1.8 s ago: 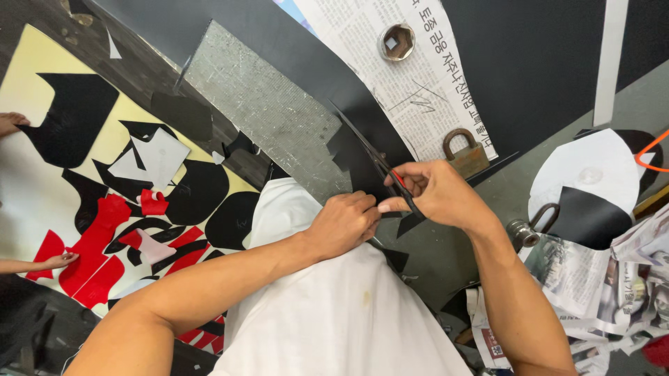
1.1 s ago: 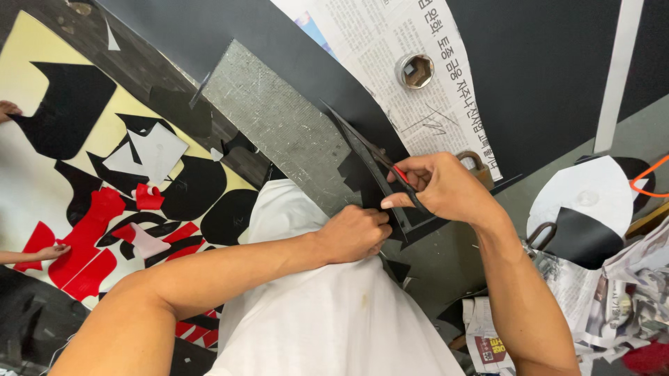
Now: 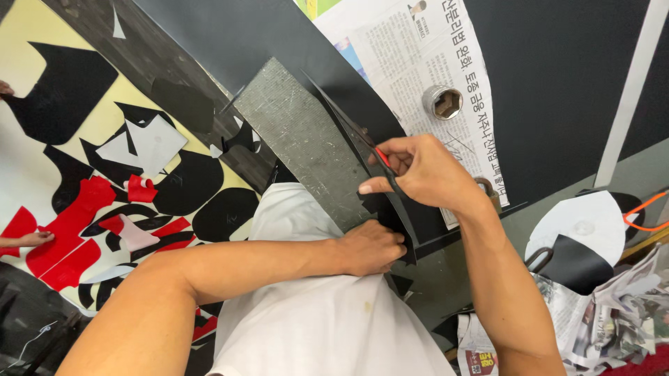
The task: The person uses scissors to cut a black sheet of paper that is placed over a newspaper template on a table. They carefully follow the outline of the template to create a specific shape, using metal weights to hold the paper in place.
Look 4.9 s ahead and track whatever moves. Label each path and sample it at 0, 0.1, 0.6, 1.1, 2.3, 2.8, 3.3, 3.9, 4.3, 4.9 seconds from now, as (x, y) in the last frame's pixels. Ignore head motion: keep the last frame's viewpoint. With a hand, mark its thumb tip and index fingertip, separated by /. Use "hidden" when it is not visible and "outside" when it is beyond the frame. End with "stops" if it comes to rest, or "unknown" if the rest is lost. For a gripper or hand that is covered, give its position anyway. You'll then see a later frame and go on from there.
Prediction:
red and black handled scissors: (366, 140) (360, 134) (345, 119) (328, 101) (298, 155) (277, 118) (272, 113) (289, 99) (299, 88) (301, 87)
left hand: (387, 263)/(392, 254) (388, 263)/(392, 255) (387, 267)/(390, 258) (393, 266)/(396, 258) outside outside outside outside outside outside
right hand: (363, 191)/(374, 168) (360, 188)/(372, 164) (344, 174)/(359, 151) (326, 158)/(341, 137) (276, 205)/(283, 186) (220, 158)/(244, 146) (214, 151)/(238, 147) (240, 146)/(260, 139) (253, 138)/(273, 131) (261, 141)/(281, 135)

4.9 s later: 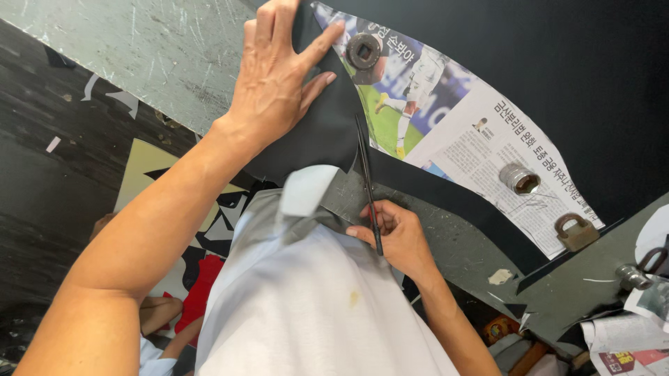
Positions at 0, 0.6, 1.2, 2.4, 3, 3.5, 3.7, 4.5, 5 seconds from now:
red and black handled scissors: (367, 175) (366, 171) (368, 161) (369, 131) (361, 118) (352, 103) (349, 99) (349, 81) (567, 237)
black sheet offcut with white backing and pointed corners: (314, 141) (309, 147) (309, 147) (314, 150) (312, 151) (309, 153) (309, 153) (303, 151) (253, 91)
left hand: (323, 76)/(333, 24) (311, 114)/(305, 5) (311, 117)/(305, 5) (310, 117)/(303, 4) (309, 120)/(301, 5) (309, 122)/(299, 3) (310, 122)/outside (319, 117)/outside (481, 208)/(502, 192)
right hand: (348, 233)/(362, 219) (350, 230)/(363, 216) (355, 220)/(368, 208) (365, 189)/(378, 174) (360, 176)/(372, 162) (348, 163)/(364, 149) (343, 156)/(361, 142) (342, 143)/(358, 129) (529, 273)/(534, 261)

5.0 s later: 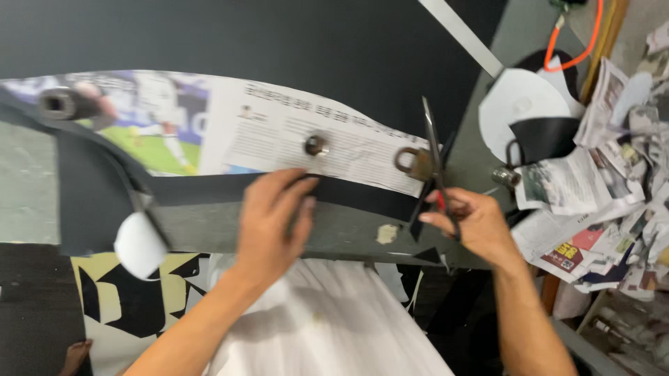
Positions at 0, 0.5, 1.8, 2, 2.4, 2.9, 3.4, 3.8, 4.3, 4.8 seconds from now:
red and black handled scissors: (436, 167) (519, 158) (514, 128) (514, 127) (508, 124) (487, 118) (479, 113) (474, 110) (466, 103) (444, 90)
left hand: (304, 203)/(306, 180) (437, 165)/(448, 125) (433, 160)/(450, 118) (432, 161)/(451, 118) (437, 156)/(454, 119) (437, 155)/(454, 119) (444, 153)/(458, 117) (453, 154)/(465, 116) (458, 155)/(455, 114) (459, 150)/(453, 111)
right hand: (421, 221)/(426, 204) (526, 205)/(531, 189) (537, 167)/(543, 151) (539, 165)/(538, 151) (531, 164)/(526, 146) (511, 158)/(507, 139) (498, 152)/(497, 133) (493, 149)/(493, 130) (480, 146)/(480, 128) (458, 133)/(459, 116)

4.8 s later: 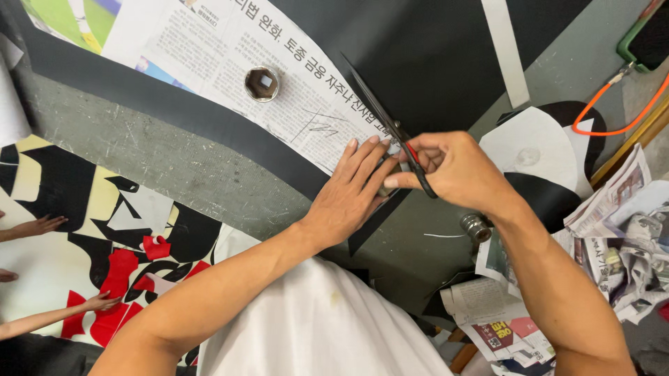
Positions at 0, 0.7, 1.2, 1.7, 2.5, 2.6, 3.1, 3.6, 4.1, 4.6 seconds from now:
red and black handled scissors: (395, 129) (373, 106) (372, 98) (361, 74) (318, 30) (305, 20) outside outside outside outside
left hand: (384, 198)/(395, 156) (353, 211)/(359, 175) (253, 87)/(236, 20) (259, 87)/(240, 15) (257, 78)/(236, 5) (257, 77)/(234, 3) (253, 69)/outside (252, 60)/outside outside outside
right hand: (388, 182)/(398, 164) (372, 160)/(384, 143) (374, 149)/(384, 130) (365, 129)/(376, 105) (328, 90)/(339, 64) (320, 81)/(329, 55) (282, 43)/(294, 15) outside outside outside

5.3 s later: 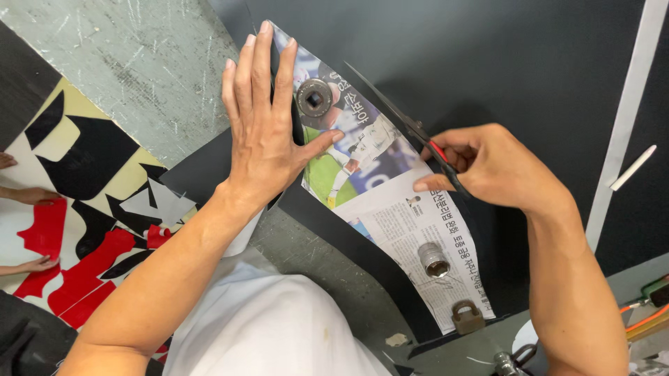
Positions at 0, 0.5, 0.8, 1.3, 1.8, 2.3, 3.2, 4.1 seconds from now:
red and black handled scissors: (416, 128) (380, 85) (351, 59) (311, 9) outside (318, 98) (219, 89) (222, 234)
black sheet offcut with white backing and pointed corners: (201, 172) (201, 172) (201, 172) (201, 172) (201, 172) (201, 172) (201, 172) (222, 156)
left hand: (338, 135)/(289, 44) (338, 137)/(286, 41) (337, 134)/(283, 39) (339, 132)/(281, 34) (340, 134)/(283, 37) (291, 98)/(256, 20) (237, 30)/(225, 9) (222, 122)/(198, 108)
right hand: (419, 187)/(425, 162) (402, 162)/(409, 137) (390, 149)/(397, 123) (368, 123)/(380, 96) (349, 105)/(358, 71) (391, 208)/(397, 178) (263, 156)/(280, 137) (299, 232)/(310, 214)

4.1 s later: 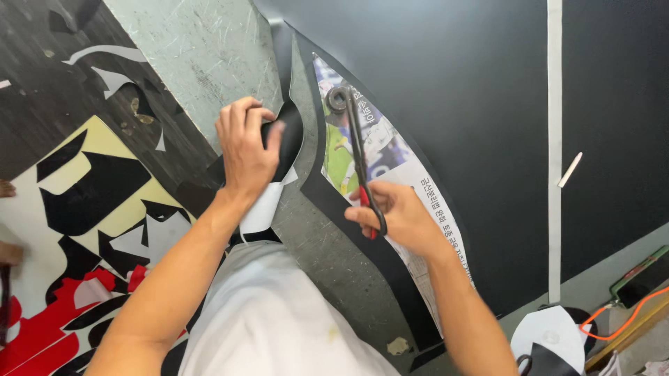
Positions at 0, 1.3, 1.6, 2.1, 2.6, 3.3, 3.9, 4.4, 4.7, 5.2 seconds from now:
red and black handled scissors: (359, 159) (399, 307) (406, 332) outside outside outside stops
black sheet offcut with white backing and pointed corners: (274, 157) (45, 38) (61, 43) (400, 304) (386, 290) (390, 292) (424, 312) (383, 251) (395, 221) (326, 244)
curved black and white pattern piece: (549, 362) (549, 362) (549, 362) (549, 362) (549, 362) outside outside outside (358, 240) (361, 242)
left hand: (285, 127)/(270, 113) outside outside (367, 312)/(390, 311) (355, 312)/(381, 311) (356, 298)/(368, 295) (391, 295)/(388, 286) (363, 225)/(371, 213) (348, 191)/(356, 190) (359, 200)/(366, 195)
right hand: (348, 214)/(351, 205) (377, 312)/(382, 299) (375, 326)/(381, 311) (388, 359)/(397, 347) outside outside outside outside (398, 300)/(395, 298) (392, 236)/(378, 228)

